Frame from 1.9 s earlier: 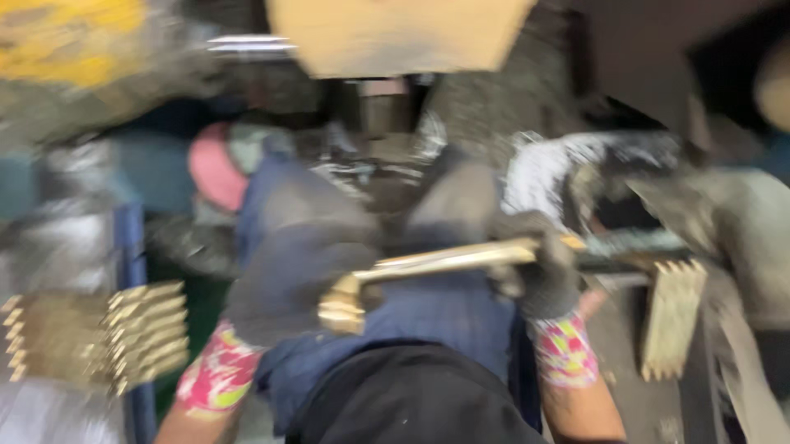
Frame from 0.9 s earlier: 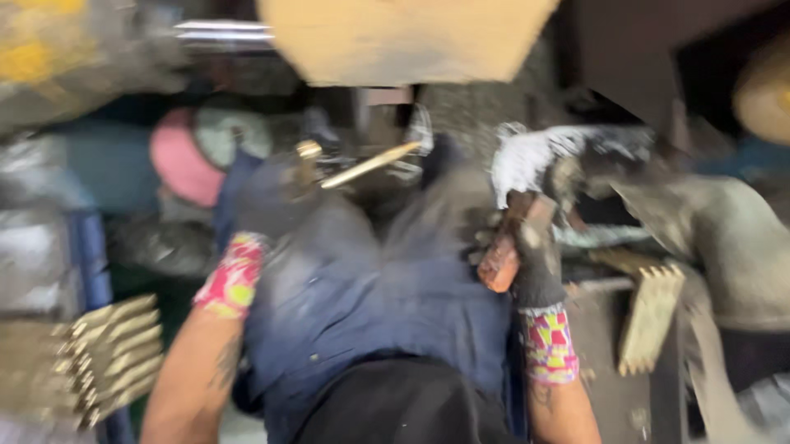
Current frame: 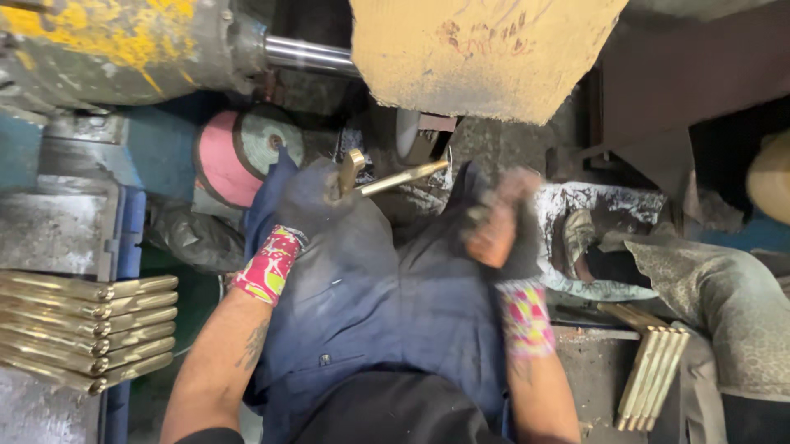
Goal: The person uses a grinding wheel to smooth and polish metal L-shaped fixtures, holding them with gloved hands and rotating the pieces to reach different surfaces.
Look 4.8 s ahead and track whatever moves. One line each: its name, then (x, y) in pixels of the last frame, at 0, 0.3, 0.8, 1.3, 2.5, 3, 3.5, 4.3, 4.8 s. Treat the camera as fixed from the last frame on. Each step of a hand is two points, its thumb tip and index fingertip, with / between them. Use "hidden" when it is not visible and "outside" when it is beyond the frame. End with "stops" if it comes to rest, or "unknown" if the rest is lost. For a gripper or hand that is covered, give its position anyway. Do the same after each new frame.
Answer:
brass L-shaped fixture: (383, 184) (378, 187) (378, 269) (383, 265) (377, 190) (370, 189) (355, 198) (358, 196) (384, 178)
reddish-brown polishing compound bar: (500, 224) (615, 296) (599, 323) (586, 346) stops
left hand: (354, 194)/(338, 185) (354, 197)/(338, 185) (352, 300)/(328, 287) (351, 301)/(336, 271) (359, 169)/(360, 176) (339, 157)/(346, 170) (314, 174)/(328, 193) (320, 179)/(338, 191) (362, 160)/(367, 159)
right hand: (529, 203)/(490, 197) (586, 301)/(613, 293) (541, 274)/(579, 237) (453, 228)/(461, 192) (425, 176)/(420, 173) (419, 176)/(415, 171) (406, 176)/(400, 173) (411, 181)/(407, 177) (427, 174)/(423, 170)

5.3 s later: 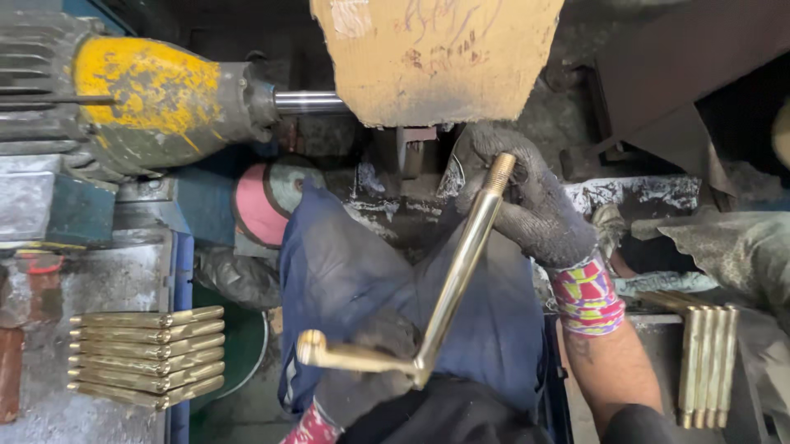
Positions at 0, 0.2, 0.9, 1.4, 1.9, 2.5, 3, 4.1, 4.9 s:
brass L-shaped fixture: (444, 314) (454, 344) (400, 297) (365, 226) (405, 203) (412, 255) (482, 256) (429, 205) (443, 209)
left hand: (420, 358)/(417, 338) (419, 391)/(414, 367) (342, 326)/(343, 307) (346, 197)/(345, 200) (373, 177)/(379, 183) (469, 315)/(461, 286) (376, 202)/(388, 204) (381, 212)/(380, 197) (392, 209)/(394, 203)
right hand: (472, 211)/(479, 154) (480, 229)/(480, 147) (433, 223)/(434, 180) (405, 213)/(400, 214) (444, 200)/(446, 193) (479, 319)/(497, 285) (502, 270)/(502, 263) (449, 191)/(453, 192) (466, 183)/(467, 180)

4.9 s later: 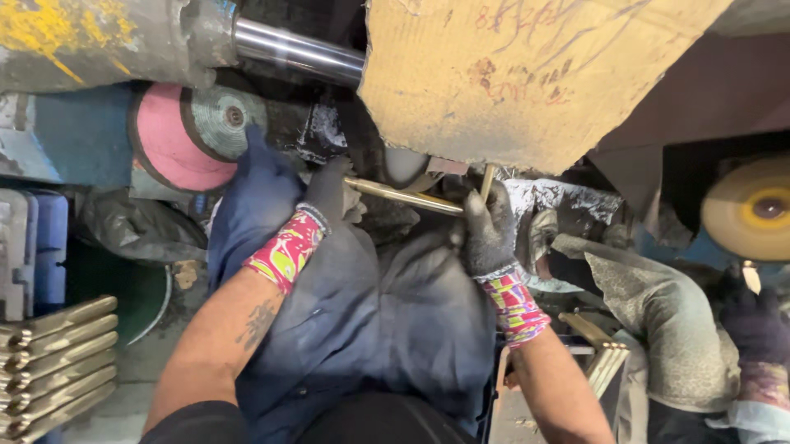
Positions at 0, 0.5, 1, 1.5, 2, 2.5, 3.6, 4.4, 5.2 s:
brass L-shaped fixture: (426, 202) (458, 201) (450, 204) (461, 206) (458, 201) (457, 210) (445, 210) (463, 421) outside
left hand: (355, 179)/(357, 169) (365, 154)/(379, 177) (356, 164)/(364, 169) (369, 171)/(374, 169) (362, 158)/(376, 168) (373, 185)/(373, 173) (363, 199)/(363, 179) (482, 225)/(502, 212) (610, 346)/(611, 303)
right hand: (474, 196)/(469, 184) (514, 192)/(495, 183) (508, 188)/(475, 179) (520, 192)/(475, 185) (517, 187)/(484, 186) (519, 197)/(479, 191) (506, 195)/(472, 197) outside/(529, 384) outside/(499, 384)

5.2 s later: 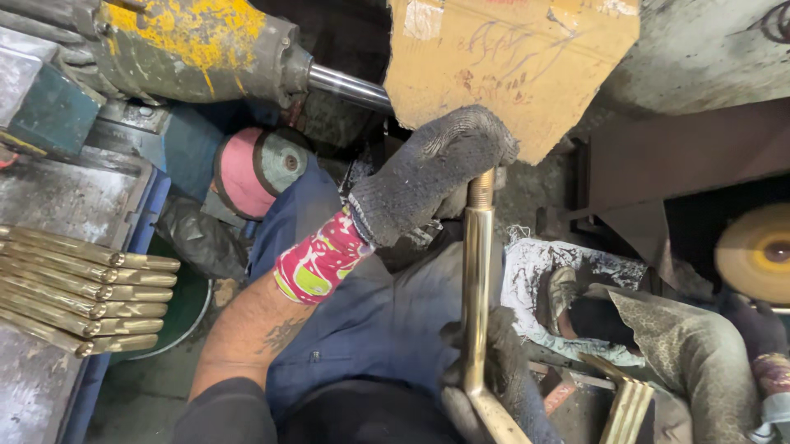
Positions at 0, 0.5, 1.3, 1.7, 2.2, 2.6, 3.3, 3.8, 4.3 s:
brass L-shaped fixture: (475, 321) (453, 225) (449, 220) (455, 235) (442, 214) (415, 209) (422, 215) (445, 216) (436, 217)
left hand: (490, 152)/(504, 157) (391, 175)/(396, 192) (389, 195)/(395, 204) (389, 213)/(395, 192) (387, 210)/(391, 193) (365, 212)/(365, 197) (364, 201)/(370, 199) (386, 215)/(385, 200) (376, 211)/(378, 198)
right hand: (483, 339)/(472, 304) (497, 247)/(493, 246) (478, 214)/(474, 234) (474, 242)/(482, 241) (471, 220)/(470, 219) (444, 206)/(443, 204) (459, 195)/(455, 196) (476, 197)/(461, 200) (470, 198)/(459, 202)

